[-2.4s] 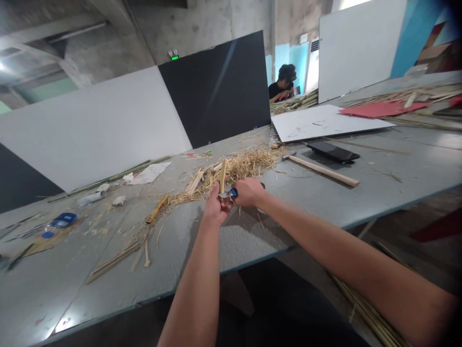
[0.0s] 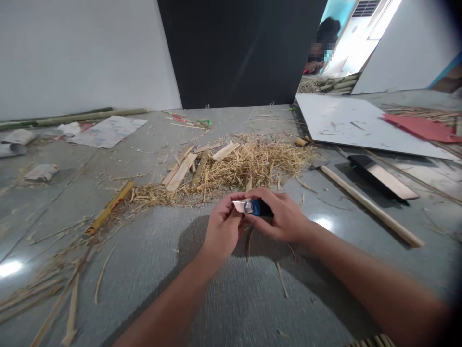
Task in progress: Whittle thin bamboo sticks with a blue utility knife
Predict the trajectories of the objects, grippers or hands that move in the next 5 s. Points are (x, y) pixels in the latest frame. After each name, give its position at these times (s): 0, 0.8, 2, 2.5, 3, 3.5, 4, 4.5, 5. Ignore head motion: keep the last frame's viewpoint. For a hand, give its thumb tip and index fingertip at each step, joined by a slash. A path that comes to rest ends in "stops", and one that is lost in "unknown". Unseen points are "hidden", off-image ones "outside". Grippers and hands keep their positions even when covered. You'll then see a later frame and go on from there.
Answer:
blue utility knife: (256, 207) (279, 185) (257, 213) (252, 223) (253, 225) (255, 229) (256, 219) (256, 212) (252, 228)
short flat bamboo strip: (248, 191) (246, 196) (224, 192) (233, 192) (238, 193) (245, 196) (238, 193) (233, 193) (237, 193)
left hand: (246, 207)/(248, 198) (236, 212)/(241, 212) (222, 194)/(226, 206) (228, 197)/(231, 209) (231, 198)/(233, 210) (237, 201)/(240, 216) (229, 198)/(232, 210) (226, 198)/(229, 209) (228, 199)/(239, 207)
right hand: (251, 218)/(246, 199) (268, 189)/(272, 184) (252, 224)/(249, 211) (248, 236)/(241, 219) (251, 239)/(245, 224) (252, 243)/(251, 230) (250, 232)/(255, 217) (251, 221)/(257, 212) (249, 242)/(253, 231)

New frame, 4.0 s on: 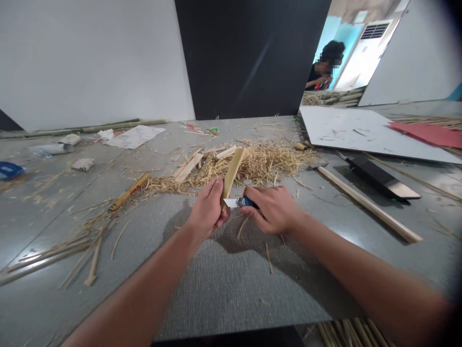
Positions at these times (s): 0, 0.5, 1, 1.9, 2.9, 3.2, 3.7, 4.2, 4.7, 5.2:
blue utility knife: (248, 201) (248, 197) (243, 208) (244, 206) (246, 196) (241, 199) (243, 203) (244, 201) (247, 188) (261, 177)
right hand: (240, 209)/(248, 202) (242, 202)/(250, 198) (238, 216)/(245, 213) (238, 213)/(244, 209) (239, 201)/(249, 194) (236, 205)/(246, 203) (236, 209)/(245, 208) (238, 206)/(245, 203) (247, 188)/(257, 188) (253, 182)/(259, 178)

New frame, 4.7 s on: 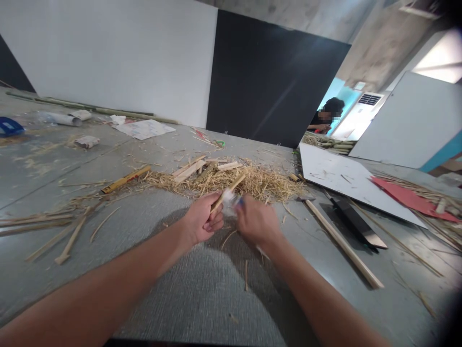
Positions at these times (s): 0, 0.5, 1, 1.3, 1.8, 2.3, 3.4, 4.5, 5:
blue utility knife: (240, 202) (255, 195) (234, 215) (233, 217) (240, 210) (280, 188) (239, 214) (241, 212) (282, 186)
short flat bamboo strip: (228, 192) (225, 191) (228, 191) (230, 194) (229, 195) (233, 197) (233, 191) (235, 192) (248, 209)
left hand: (223, 195)/(225, 201) (220, 192)/(222, 198) (221, 193)/(225, 195) (224, 196)/(231, 192) (223, 195)/(233, 191) (226, 197)/(235, 192) (225, 194)/(233, 188) (225, 195)/(235, 189) (235, 203)/(243, 199)
right hand: (240, 202)/(248, 204) (247, 197)/(252, 196) (228, 221)/(232, 218) (228, 223)/(232, 221) (232, 214)/(240, 214) (275, 185)/(276, 192) (233, 216)/(239, 223) (236, 215)/(242, 214) (276, 184)/(276, 197)

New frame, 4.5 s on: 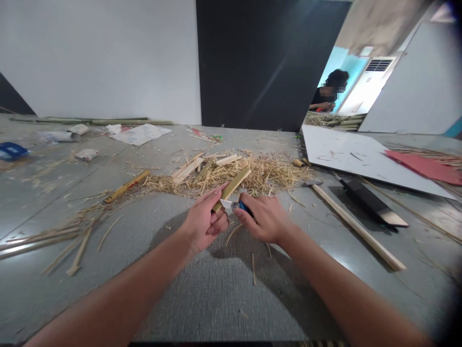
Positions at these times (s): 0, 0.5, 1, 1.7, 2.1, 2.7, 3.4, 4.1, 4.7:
blue utility knife: (242, 206) (284, 174) (243, 198) (237, 208) (245, 195) (246, 190) (233, 207) (247, 191) (249, 191)
short flat bamboo strip: (232, 187) (247, 202) (228, 189) (230, 188) (227, 189) (224, 185) (229, 188) (226, 189) (226, 189)
left hand: (222, 191)/(233, 184) (233, 199)/(242, 193) (217, 189)/(228, 184) (221, 193)/(231, 188) (220, 192)/(227, 190) (217, 191)/(221, 190) (219, 198)/(217, 203) (219, 195)/(224, 195) (220, 193)/(225, 191)
right hand: (235, 210)/(243, 209) (277, 173)/(279, 186) (238, 202)/(241, 201) (231, 213)/(238, 210) (240, 197)/(247, 197) (240, 192)/(247, 195) (226, 211)/(232, 210) (241, 193)/(249, 194) (241, 193)/(250, 194)

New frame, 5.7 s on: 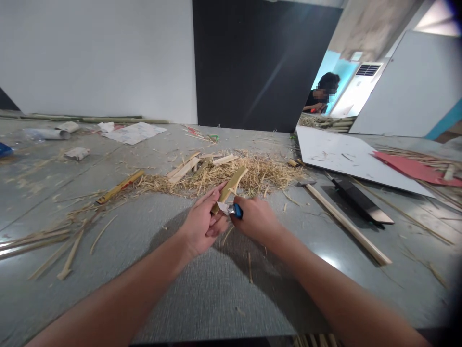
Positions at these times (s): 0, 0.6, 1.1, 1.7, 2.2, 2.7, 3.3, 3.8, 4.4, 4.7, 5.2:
blue utility knife: (237, 210) (255, 193) (241, 208) (239, 213) (239, 209) (255, 192) (249, 200) (240, 213) (240, 209) (241, 204) (253, 193)
left hand: (221, 192)/(230, 185) (227, 197)/(234, 190) (220, 191)/(225, 181) (221, 191)/(225, 182) (222, 192)/(224, 182) (228, 195)/(231, 187) (228, 195)/(231, 204) (223, 193)/(222, 203) (221, 193)/(228, 188) (223, 195)/(228, 192) (225, 198)/(231, 199)
right hand: (234, 212)/(236, 209) (254, 196)/(257, 198) (238, 211)/(241, 212) (237, 217)/(239, 218) (240, 212)/(242, 212) (254, 197)/(256, 200) (246, 202)/(250, 205) (239, 217)/(240, 218) (240, 213)/(242, 212) (242, 210)/(243, 209) (254, 197)/(256, 201)

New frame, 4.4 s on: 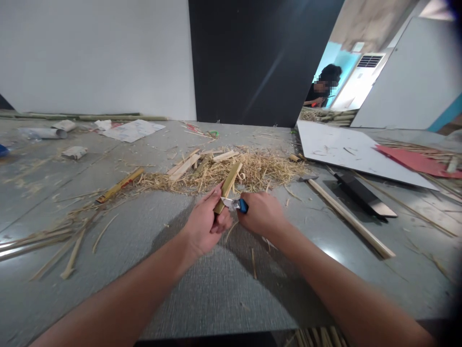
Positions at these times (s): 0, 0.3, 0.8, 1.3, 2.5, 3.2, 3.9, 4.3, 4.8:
blue utility knife: (242, 205) (242, 201) (255, 189) (253, 189) (237, 215) (237, 214) (238, 208) (245, 200) (251, 190)
short flat bamboo strip: (228, 187) (227, 189) (232, 193) (232, 195) (219, 195) (220, 194) (222, 193) (226, 197) (231, 199)
left hand: (223, 190)/(230, 184) (224, 192)/(230, 188) (227, 195)/(233, 196) (231, 193)/(230, 199) (218, 186)/(223, 178) (218, 189)/(222, 177) (222, 189)/(224, 180) (228, 193)/(231, 185) (230, 192)/(234, 186)
right hand: (242, 210)/(244, 208) (244, 207)/(245, 205) (256, 194)/(258, 197) (252, 192)/(255, 193) (234, 219)/(236, 219) (237, 218)/(238, 218) (240, 215)/(240, 213) (248, 203)/(249, 205) (253, 194)/(255, 197)

